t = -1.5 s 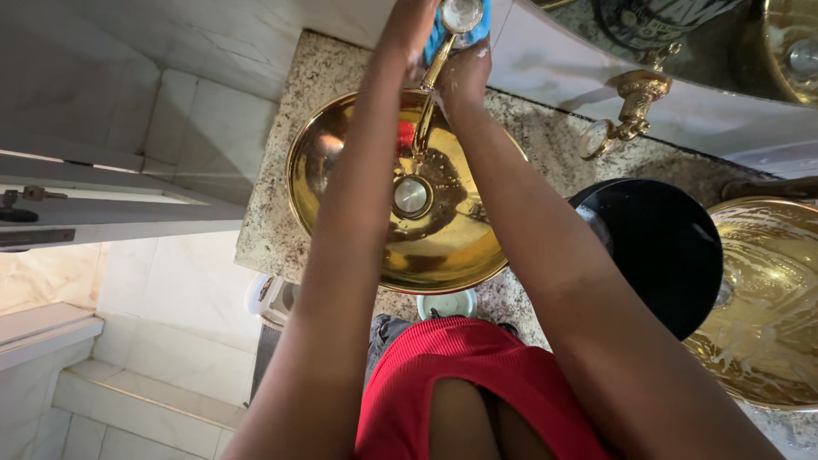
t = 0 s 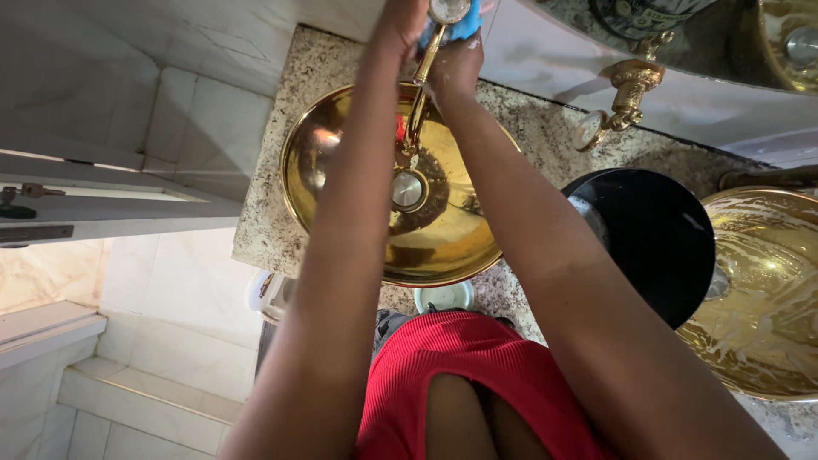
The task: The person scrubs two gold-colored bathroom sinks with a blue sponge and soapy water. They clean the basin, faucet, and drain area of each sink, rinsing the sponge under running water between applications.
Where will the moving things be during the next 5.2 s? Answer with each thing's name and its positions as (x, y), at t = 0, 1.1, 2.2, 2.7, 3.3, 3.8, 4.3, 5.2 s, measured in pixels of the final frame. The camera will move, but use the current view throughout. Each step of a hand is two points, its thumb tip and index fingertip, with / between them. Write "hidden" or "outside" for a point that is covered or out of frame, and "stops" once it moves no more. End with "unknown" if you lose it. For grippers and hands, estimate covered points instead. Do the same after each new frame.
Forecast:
blue cleaning cloth: (452, 26) (463, 45) (477, 16) (473, 14) (469, 18) outside outside (440, 44)
gold faucet lever handle: (442, 26) (450, 9) (456, 23) (454, 24) (455, 30) (459, 11) (464, 12) (457, 22)
left hand: outside (441, 38)/(429, 21) outside outside outside outside outside (438, 78)/(420, 54)
right hand: (447, 35)/(455, 19) outside (495, 39)/(479, 28) (490, 40)/(479, 31) (485, 44)/(470, 29) (489, 39)/(479, 30) (487, 35)/(473, 25) (486, 37)/(465, 21)

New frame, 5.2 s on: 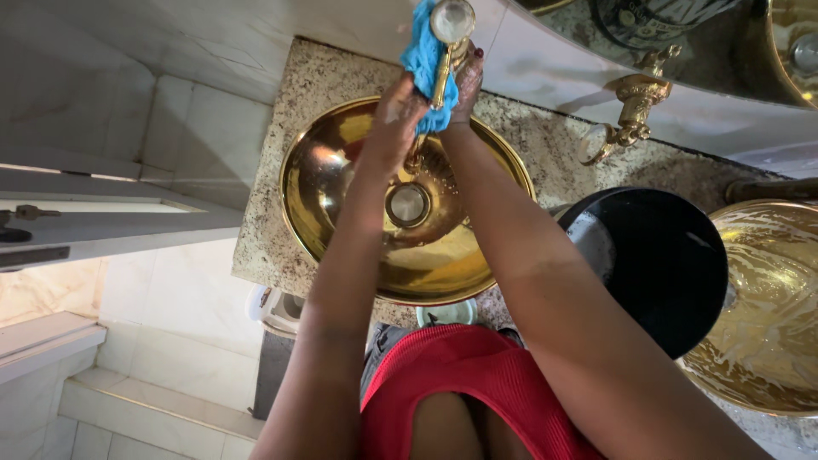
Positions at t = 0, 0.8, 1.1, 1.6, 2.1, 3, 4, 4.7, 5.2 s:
blue cleaning cloth: (428, 66) (441, 74) (452, 74) (435, 76) (427, 76) (449, 71) (431, 49) (449, 68) (455, 55)
gold faucet lever handle: (449, 38) (443, 31) (447, 33) (454, 34) (457, 35) (459, 32) (458, 17) (428, 6) (428, 13)
left hand: (426, 101)/(408, 76) (458, 78)/(466, 29) (472, 63)/(448, 10) (457, 65)/(459, 13) (448, 79)/(464, 27) (459, 81)/(429, 26) (433, 60)/(417, 63) (452, 59)/(440, 51) (419, 7)/(377, 26)
right hand: (478, 52)/(456, 36) (458, 56)/(456, 45) (461, 56)/(453, 48) (478, 55)/(463, 40) (478, 56)/(463, 38) (472, 45)/(457, 37) (469, 12)/(443, 15) outside/(424, 2) outside/(417, 4)

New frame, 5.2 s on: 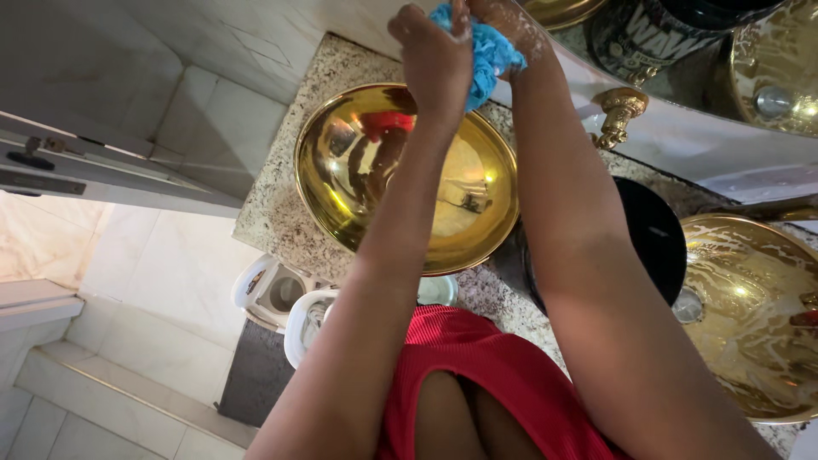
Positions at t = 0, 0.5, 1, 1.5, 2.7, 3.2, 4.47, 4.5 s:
blue cleaning cloth: (486, 56) (439, 106) (471, 47) (472, 76) (481, 40) (469, 72) stops
left hand: (463, 5)/(419, 16) (470, 49)/(465, 53) outside/(414, 4) (483, 39)/(488, 45) (472, 41)/(466, 43) (472, 58)/(457, 57) (466, 98)/(455, 77) (470, 105)/(452, 79)
right hand: outside/(459, 5) (459, 3)/(452, 11) outside/(459, 7) outside outside/(462, 6) outside/(463, 1) outside/(462, 5) outside/(462, 5)

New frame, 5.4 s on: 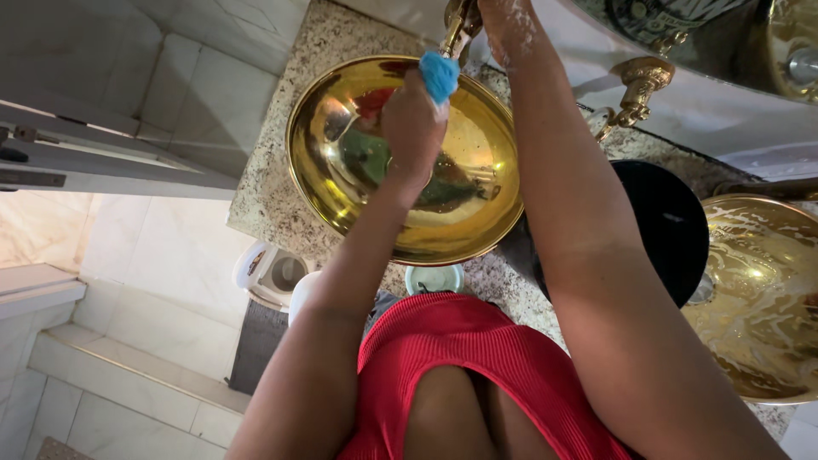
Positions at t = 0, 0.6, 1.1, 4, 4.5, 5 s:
blue cleaning cloth: (438, 78) (429, 91) (436, 90) (438, 94) (431, 123) (430, 120)
gold faucet lever handle: (460, 18) (459, 28) (456, 29) hidden (453, 43) (456, 39)
left hand: (437, 86)/(423, 86) (450, 99)/(441, 90) (460, 77)/(448, 59) (444, 111)/(419, 100) (448, 113)/(444, 100) (429, 109)/(423, 106)

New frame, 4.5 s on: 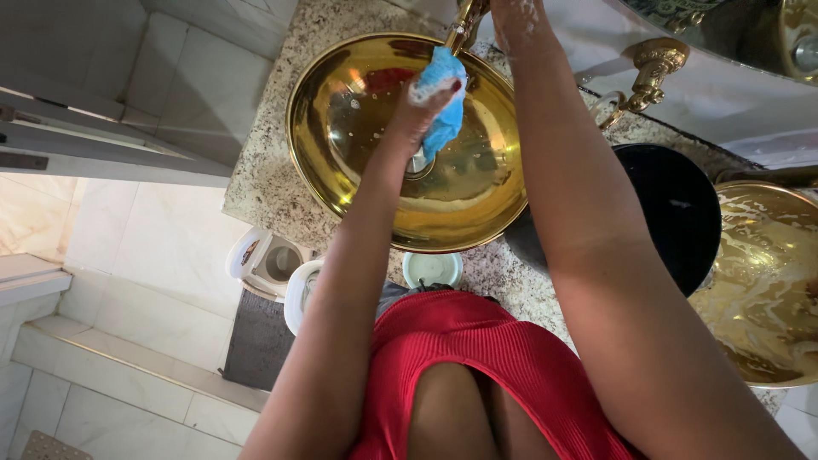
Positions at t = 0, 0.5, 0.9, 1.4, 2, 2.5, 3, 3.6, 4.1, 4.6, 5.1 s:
blue cleaning cloth: (442, 100) (441, 97) (449, 74) (463, 70) (468, 45) (470, 37) (481, 9) (497, 68) (469, 47) (456, 21) (455, 60)
gold faucet lever handle: (467, 13) (470, 7) (474, 1) outside outside outside outside stops
left hand: (461, 89)/(456, 75) (441, 84)/(433, 81) (458, 74)/(437, 69) (474, 38)/(454, 45) outside/(496, 6) outside/(512, 9) (475, 32)/(476, 4) (448, 44)/(465, 7) (459, 43)/(461, 22) outside (488, 14)/(481, 35)
right hand: outside outside outside outside outside outside (507, 62)/(518, 38) (505, 67)/(510, 69) (507, 60)/(512, 59) (521, 31)/(518, 31) (496, 56)/(496, 60)

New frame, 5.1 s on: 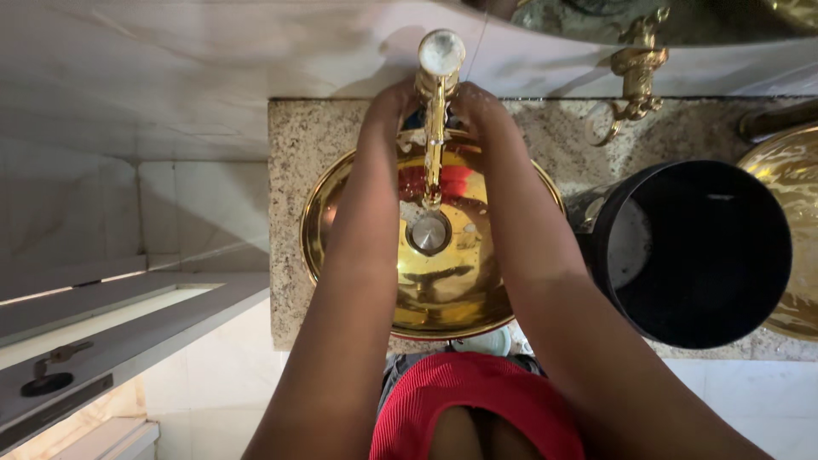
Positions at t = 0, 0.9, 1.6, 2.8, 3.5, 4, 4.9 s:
blue cleaning cloth: (419, 118) (435, 81) (448, 105) (440, 74) (452, 81) (448, 78) (412, 197)
left hand: (433, 70)/(435, 85) (371, 58)/(367, 59) (418, 47)/(420, 54) (410, 59)/(411, 50) (433, 49)/(425, 36) (431, 46)/(425, 29) (371, 159)/(371, 158)
right hand: (455, 101)/(456, 102) (487, 77)/(471, 83) (462, 65)/(454, 64) (482, 73)/(481, 54) (465, 52)/(461, 40) (471, 75)/(460, 60) (460, 199)/(466, 201)

